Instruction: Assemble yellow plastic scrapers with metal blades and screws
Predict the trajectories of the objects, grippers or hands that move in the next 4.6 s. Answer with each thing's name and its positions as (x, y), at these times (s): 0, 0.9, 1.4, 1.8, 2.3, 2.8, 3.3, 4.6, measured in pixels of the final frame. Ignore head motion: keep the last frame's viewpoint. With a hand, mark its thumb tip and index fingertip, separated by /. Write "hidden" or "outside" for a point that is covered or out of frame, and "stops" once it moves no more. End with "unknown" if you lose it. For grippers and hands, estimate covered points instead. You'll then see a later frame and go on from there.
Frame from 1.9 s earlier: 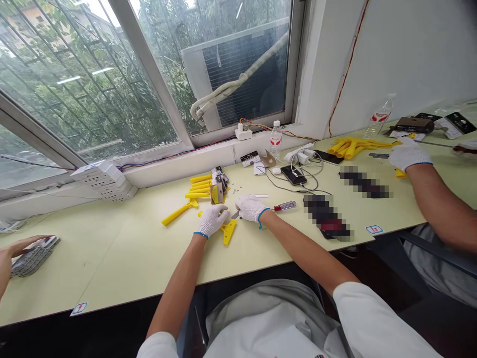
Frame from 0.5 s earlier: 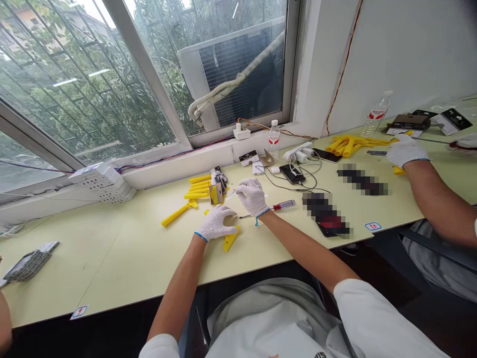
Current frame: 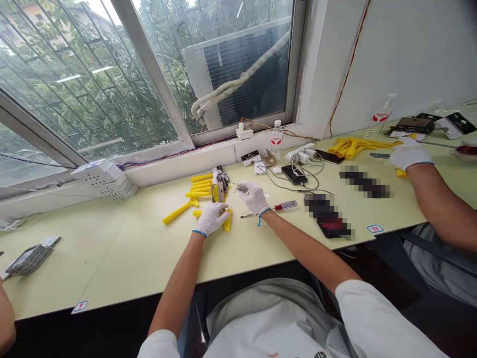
yellow plastic scraper head plate: (227, 221) (230, 206) (231, 215) stops
metal scraper blade: (233, 191) hidden hidden hidden (236, 220) stops

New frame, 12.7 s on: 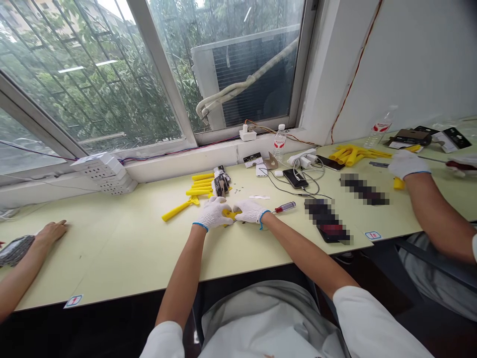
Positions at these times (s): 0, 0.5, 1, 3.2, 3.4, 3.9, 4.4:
yellow plastic scraper head plate: (231, 215) (232, 214) (234, 211) (228, 199) (228, 198) stops
yellow plastic scraper handle: (227, 212) (228, 210) (229, 194) (211, 191) (210, 191) (205, 190) (206, 190)
red-handled screwdriver: (277, 210) (277, 210) (277, 210) (266, 195) hidden hidden hidden
left hand: (231, 221)/(231, 214) (233, 222)/(232, 202) (235, 215)/(231, 206) (227, 201)/(228, 199) (227, 201)/(227, 199) (224, 198)/(224, 195) (225, 198)/(224, 195)

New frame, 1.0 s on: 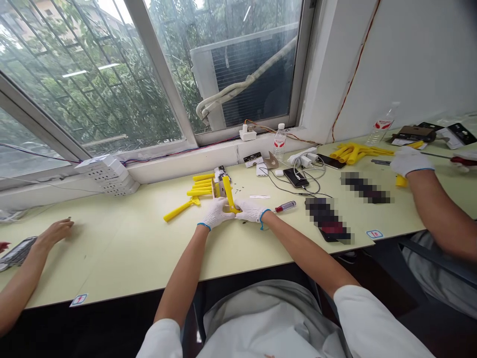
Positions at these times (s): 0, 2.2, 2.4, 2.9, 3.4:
yellow plastic scraper head plate: (234, 211) (228, 199) (228, 198) stops
yellow plastic scraper handle: (229, 194) (211, 192) (210, 191) (205, 190) (206, 190)
red-handled screwdriver: (278, 210) (266, 195) hidden hidden hidden
left hand: (235, 215)/(231, 206) (227, 201)/(228, 199) (227, 201)/(227, 199) (224, 198)/(224, 195) (224, 198)/(224, 195)
right hand: (234, 215)/(238, 210) (229, 190)/(235, 194) unknown

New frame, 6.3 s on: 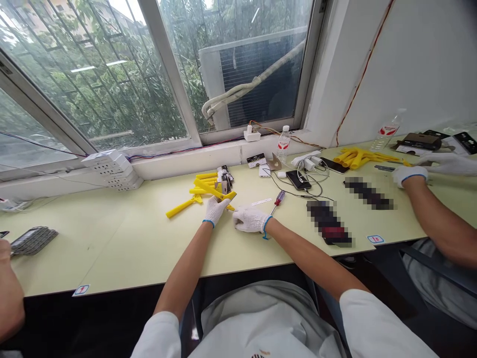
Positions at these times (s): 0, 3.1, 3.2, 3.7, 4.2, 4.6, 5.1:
yellow plastic scraper head plate: (230, 197) (236, 204) stops
yellow plastic scraper handle: (212, 190) (226, 188) stops
left hand: (229, 200)/(228, 199) (240, 207)/(238, 201) stops

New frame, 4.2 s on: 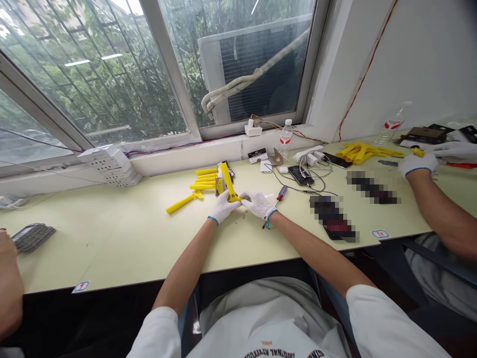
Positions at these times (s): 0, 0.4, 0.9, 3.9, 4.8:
yellow plastic scraper handle: (229, 183) (228, 183) (228, 183) (257, 208) (255, 205)
left hand: (242, 202)/(238, 197) (243, 202)/(237, 198) (241, 202)/(236, 198) (247, 210)/(247, 209) (244, 208)/(246, 206)
right hand: (238, 204)/(241, 199) (238, 205)/(240, 200) (253, 204)/(253, 202) (246, 201)/(249, 200) (244, 197)/(246, 196)

